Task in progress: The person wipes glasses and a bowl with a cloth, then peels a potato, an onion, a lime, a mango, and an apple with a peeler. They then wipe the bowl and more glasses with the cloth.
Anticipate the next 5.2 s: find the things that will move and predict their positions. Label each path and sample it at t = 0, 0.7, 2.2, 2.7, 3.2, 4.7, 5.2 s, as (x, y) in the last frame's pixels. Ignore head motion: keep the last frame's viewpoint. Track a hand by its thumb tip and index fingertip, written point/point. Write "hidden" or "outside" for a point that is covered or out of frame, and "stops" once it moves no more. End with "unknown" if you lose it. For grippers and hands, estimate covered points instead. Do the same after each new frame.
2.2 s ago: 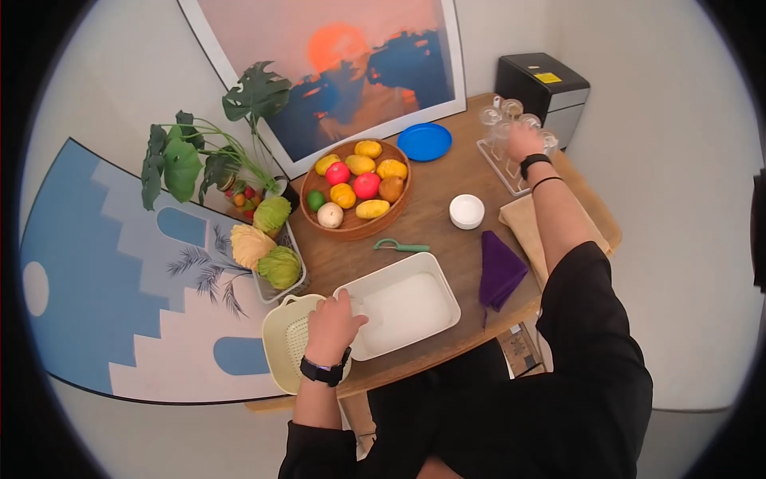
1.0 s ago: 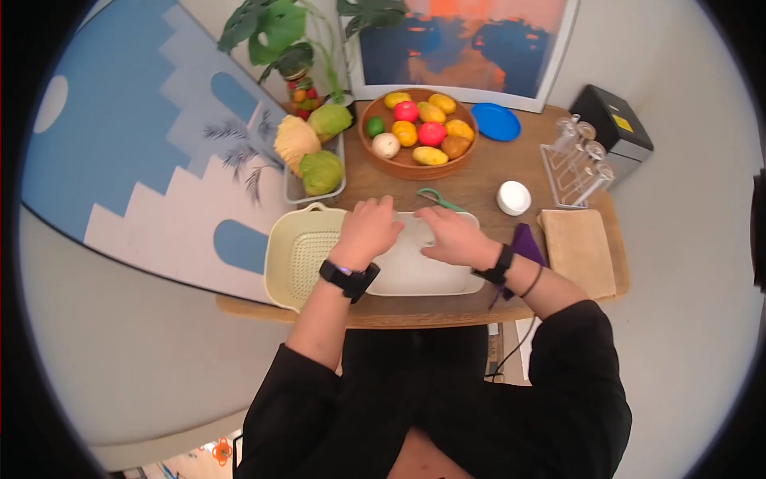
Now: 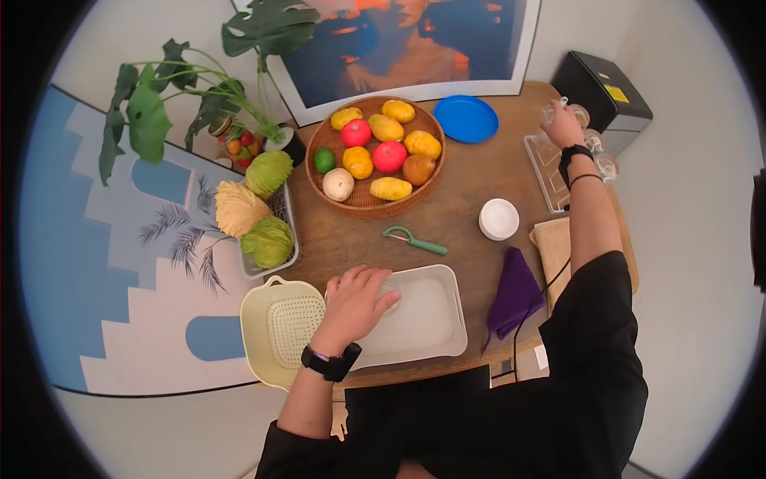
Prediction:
textured clear glass: (591, 141) (591, 141) (591, 141) (591, 141) (591, 141) (407, 352) (391, 340)
clear drinking glass: (549, 116) (422, 312) (424, 289) stops
clear drinking glass: (604, 168) (604, 168) (602, 226) (358, 357) hidden hidden hidden
left hand: (397, 295)/(385, 273) (390, 288)/(377, 270) (392, 284)/(373, 269) (335, 330)/(328, 309) (389, 330)/(374, 295) (374, 320)/(368, 289) (381, 326)/(378, 296)
right hand: (543, 125)/(552, 102) (430, 336)/(399, 303) (617, 238)/(644, 188) (363, 376)/(345, 340) (479, 287)/(475, 263) (413, 380)/(395, 350) (412, 357)/(409, 323)

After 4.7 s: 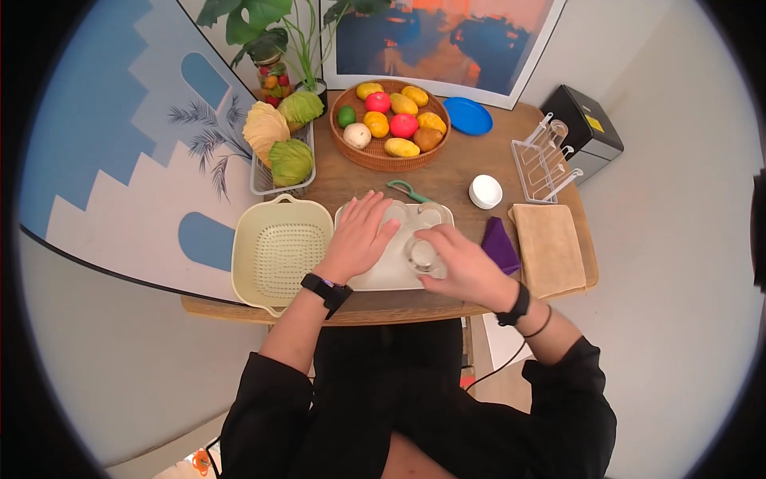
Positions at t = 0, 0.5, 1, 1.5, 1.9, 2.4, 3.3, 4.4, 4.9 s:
textured gold-rimmed glass: (554, 134) (554, 134) (556, 130) (567, 125) (509, 196) (428, 257) hidden hidden hidden
textured clear glass: (420, 253) (399, 254) stops
left hand: (392, 224)/(388, 201) (394, 236)/(395, 208) (395, 234)/(396, 205) (394, 233)/(395, 206) (395, 232)/(395, 207) (395, 235)/(393, 210) (410, 234)/(404, 200) (394, 246)/(390, 207) (404, 259)/(401, 219)
right hand: (426, 277)/(419, 235) (427, 252)/(429, 220) (554, 129)/(566, 122) (569, 119)/(582, 107) (514, 219)/(517, 173) (425, 276)/(423, 239) (407, 224)/(415, 198) (391, 233)/(400, 205) (403, 248)/(412, 218)

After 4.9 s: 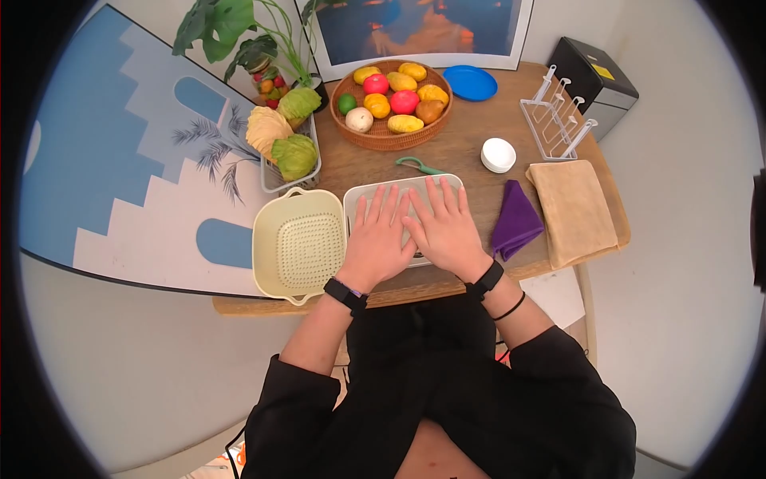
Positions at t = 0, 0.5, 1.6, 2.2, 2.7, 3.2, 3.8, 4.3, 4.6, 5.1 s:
purple cloth: (515, 223) (515, 223) (515, 223) (515, 223) (515, 223) (509, 224) (528, 203) (529, 224) (539, 200) (468, 219)
textured gold-rimmed glass: hidden hidden hidden hidden (456, 227) (456, 227) (459, 229) (462, 230) (463, 204) (417, 239)
left hand: (412, 233)/(404, 192) (411, 212)/(399, 176) (411, 219)/(400, 181) (411, 217)/(395, 177) (410, 202)/(384, 165) (446, 214)/(423, 174) (477, 229)/(467, 197) (456, 247)/(461, 210) (431, 235)/(422, 170) (380, 280)/(353, 208)
right hand: (409, 222)/(414, 190) (406, 201)/(412, 173) (406, 207)/(413, 177) (415, 179)/(433, 151) (446, 170)/(449, 144) (525, 199)/(528, 189) (541, 216)/(539, 195) (543, 229)/(539, 215) (551, 206)/(546, 187) (492, 224)/(468, 199)

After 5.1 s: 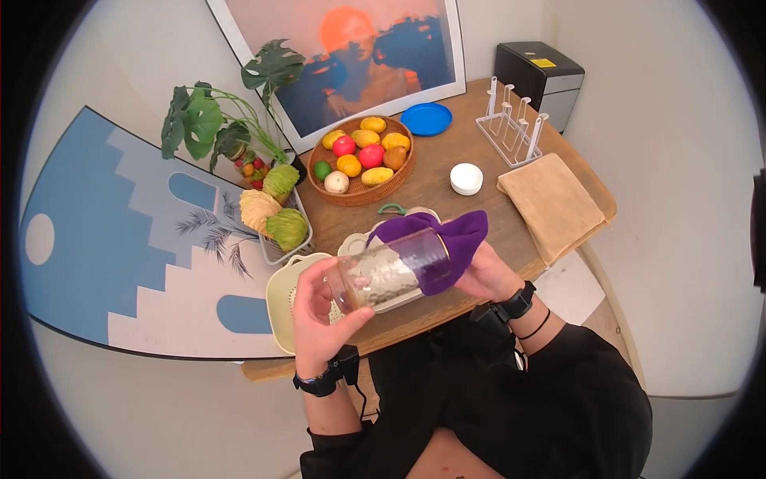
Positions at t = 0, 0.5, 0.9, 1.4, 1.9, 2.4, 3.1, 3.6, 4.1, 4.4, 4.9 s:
purple cloth: (440, 244) (431, 253) (435, 259) (443, 258) (447, 248) (441, 257) (443, 265) (449, 248) (442, 271) (449, 269) (453, 266)
textured gold-rimmed glass: (389, 271) (398, 278) (413, 283) (421, 279) (417, 275) (409, 276) (423, 282) (426, 276) (431, 297) (431, 289) (433, 287)
left hand: (370, 310)/(334, 259) (385, 324)/(351, 266) (390, 326)/(366, 268) (402, 322)/(378, 265) (373, 268)/(378, 262) (364, 271)/(366, 260) (403, 299)/(381, 264) (409, 285)/(403, 262) (396, 281)/(401, 276) (433, 317)/(413, 291) (439, 318)/(422, 288)
right hand: (453, 242)/(430, 227) (426, 267)/(418, 226) (437, 277)/(414, 248) (435, 274)/(423, 248) (443, 269)/(434, 230) (437, 276)/(431, 235) (434, 287)/(421, 256) (459, 251)/(442, 231) (451, 279)/(439, 257) (442, 277)/(428, 266) (449, 273)/(438, 252)

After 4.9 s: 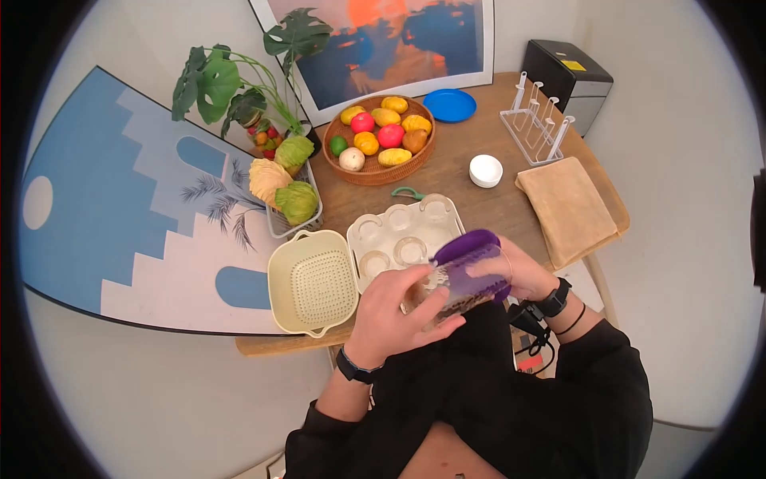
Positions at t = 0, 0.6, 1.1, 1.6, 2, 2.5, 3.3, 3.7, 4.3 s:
purple cloth: (472, 261) (470, 273) (464, 279) (511, 218) (488, 237) (488, 237) (488, 237) (488, 237) (496, 228)
textured gold-rimmed glass: (455, 284) (451, 293) (450, 297) (353, 257) (405, 257) (559, 108) (535, 86) stops
left hand: (452, 314)/(441, 283) (443, 316)/(418, 276) (443, 325)/(427, 283) (346, 269)/(309, 246) (414, 273)/(367, 230) (443, 263)/(415, 217) (459, 237)/(448, 201) (432, 234)/(420, 201) (431, 221)/(437, 196)
right hand: (467, 269)/(457, 245) (459, 292)/(447, 281) (461, 292)/(446, 278) (508, 214)/(512, 204) (447, 278)/(435, 230) (549, 117)/(568, 86) (533, 89)/(540, 70) (517, 158)/(518, 150) (497, 234)/(513, 223)

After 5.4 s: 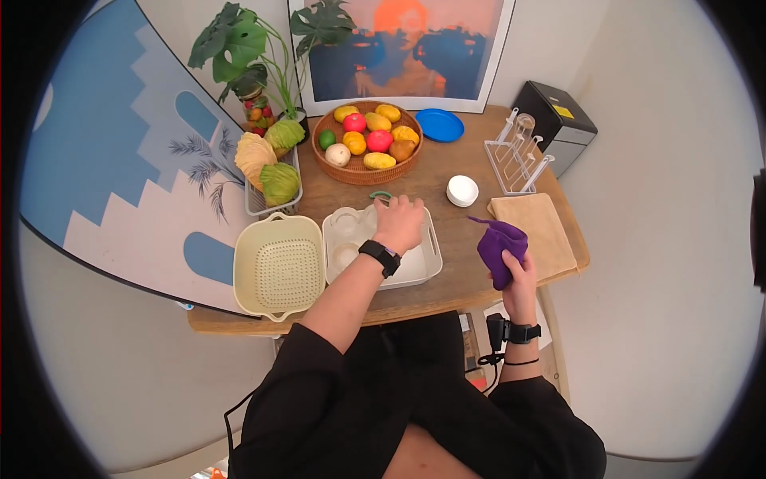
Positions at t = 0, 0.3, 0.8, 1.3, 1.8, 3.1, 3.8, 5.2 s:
purple cloth: (502, 249) (488, 243) (474, 242) (456, 249) (442, 262) (443, 255) (449, 255) (468, 242)
textured clear glass: hidden hidden (410, 233) (436, 263) (429, 263) (430, 258) (413, 258) (420, 254)
left hand: (410, 233)/(414, 203) (401, 257)/(401, 227) (388, 260)/(383, 209) (407, 292)/(413, 248) (422, 278)/(401, 243) (417, 274)/(409, 234) (411, 242)/(386, 221) (427, 274)/(413, 214)
right hand: (507, 251)/(505, 240) (499, 246)/(487, 237) (479, 245)/(474, 232) (439, 267)/(441, 230) (435, 268)/(424, 260) (430, 257)/(426, 241) (431, 266)/(446, 245) (404, 277)/(413, 228)

